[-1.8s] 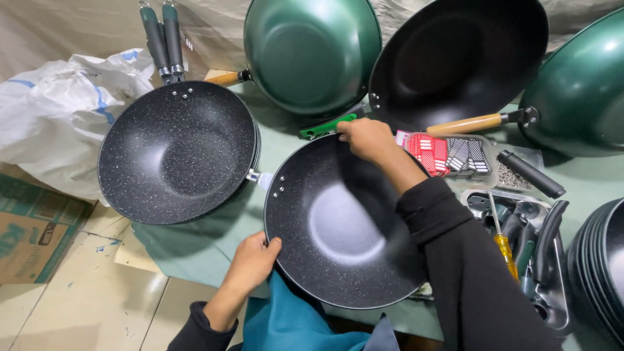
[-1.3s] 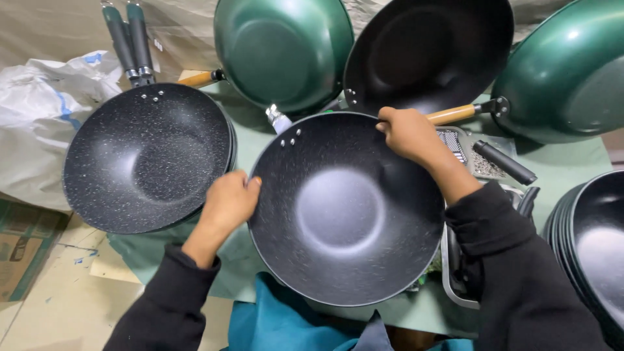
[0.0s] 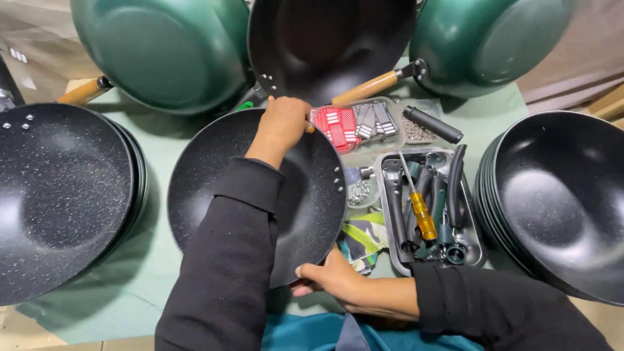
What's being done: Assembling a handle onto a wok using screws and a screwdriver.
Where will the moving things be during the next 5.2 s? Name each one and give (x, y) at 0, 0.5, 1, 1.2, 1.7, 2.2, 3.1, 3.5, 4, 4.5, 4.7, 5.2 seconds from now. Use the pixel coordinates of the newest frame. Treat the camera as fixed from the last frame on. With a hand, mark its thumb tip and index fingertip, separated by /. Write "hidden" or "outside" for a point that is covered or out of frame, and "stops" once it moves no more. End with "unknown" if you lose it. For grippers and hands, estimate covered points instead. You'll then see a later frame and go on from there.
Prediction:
black speckled wok: (256, 198) (246, 203) (245, 198) stops
dark gray tubular handle grip: (432, 125) (432, 125) (432, 125) (432, 125) (422, 119) (423, 113) (383, 152) (378, 148) (360, 145) (363, 151) (365, 153) (373, 149)
left hand: (307, 129)/(305, 126) (304, 142)/(303, 140) (290, 137)/(310, 132) (324, 141)/(332, 137) (345, 197)/(344, 178) (364, 189)/(355, 177) (385, 157)/(386, 134) (384, 150)/(380, 131) (384, 151)/(359, 131) (376, 155)/(361, 140) (373, 164)/(359, 143) (347, 202)/(344, 186)
right hand: (294, 270)/(293, 258) (280, 277)/(287, 259) (329, 280)/(323, 265) (385, 203)/(392, 208) (433, 120)/(435, 117) (431, 128)/(438, 115) (368, 146)/(374, 130) (373, 158)/(364, 131) (349, 162)/(349, 136) (361, 167)/(353, 135) (343, 173)/(352, 138) (374, 156)/(357, 137)

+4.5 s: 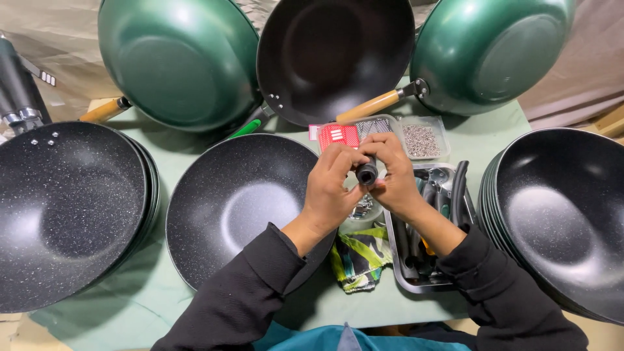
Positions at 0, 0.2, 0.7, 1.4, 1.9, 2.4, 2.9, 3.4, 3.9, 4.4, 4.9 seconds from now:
dark gray tubular handle grip: (368, 171) (370, 171) (378, 168) (375, 197) (374, 201) (372, 201) (376, 193) (376, 191) (375, 187) (392, 185) (395, 200)
left hand: (380, 175)/(365, 160) (377, 183)/(364, 162) (353, 218)/(350, 203) (357, 220)/(350, 205) (350, 221)/(349, 200) (352, 221)/(349, 197) (354, 217)/(353, 202) (358, 218)/(356, 202) (356, 214)/(356, 197) stops
right hand: (366, 186)/(358, 154) (349, 191)/(357, 157) (379, 175)/(362, 156) (372, 211)/(366, 196) (362, 217)/(361, 203) (359, 216)/(359, 203) (363, 210)/(361, 200) (363, 210)/(361, 200) (359, 207)/(359, 196) (379, 197)/(378, 183) (388, 214)/(379, 193)

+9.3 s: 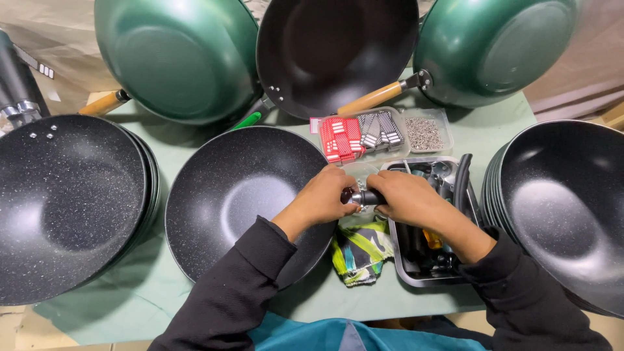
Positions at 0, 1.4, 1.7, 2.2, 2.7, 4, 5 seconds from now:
right hand: (382, 208)/(373, 188) (376, 207)/(372, 189) (375, 207)/(371, 188) (374, 209)/(373, 188) (371, 211)/(372, 192) (382, 209)/(381, 195) (402, 208)/(397, 191)

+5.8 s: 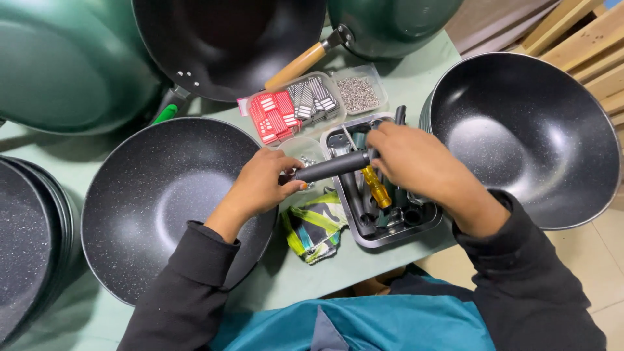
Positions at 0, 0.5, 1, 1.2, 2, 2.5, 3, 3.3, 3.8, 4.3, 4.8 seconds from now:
green handle end cap with long bolt: hidden hidden hidden hidden hidden hidden (444, 146) (423, 127) (440, 134) (397, 150) (381, 155)
right hand: (374, 163)/(372, 149) (401, 192)/(404, 184) (402, 203)/(406, 192) (398, 209)/(404, 195) (396, 198)/(403, 184) (414, 177)/(418, 180) (435, 145)/(443, 155) (411, 128)/(406, 128) (434, 135)/(418, 139) (384, 158)/(377, 149) (359, 175)/(360, 144)

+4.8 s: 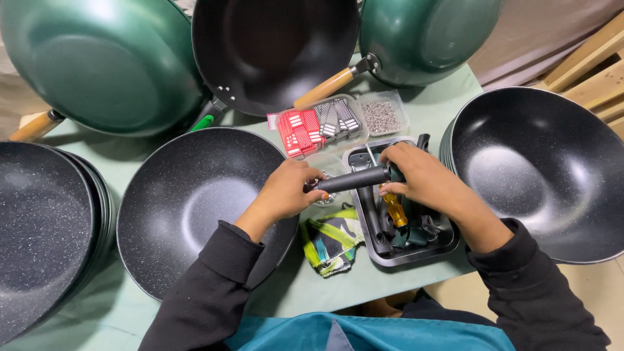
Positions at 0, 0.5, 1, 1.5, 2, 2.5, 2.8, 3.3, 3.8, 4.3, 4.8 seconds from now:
right hand: (379, 192)/(381, 162) (386, 191)/(386, 164) (390, 193)/(387, 166) (391, 185)/(386, 161) (390, 186)/(386, 164) (388, 186)/(385, 162) (388, 181)/(385, 162) (388, 188)/(387, 165) (392, 189)/(390, 165) (392, 185)/(389, 165) (391, 182)/(388, 163)

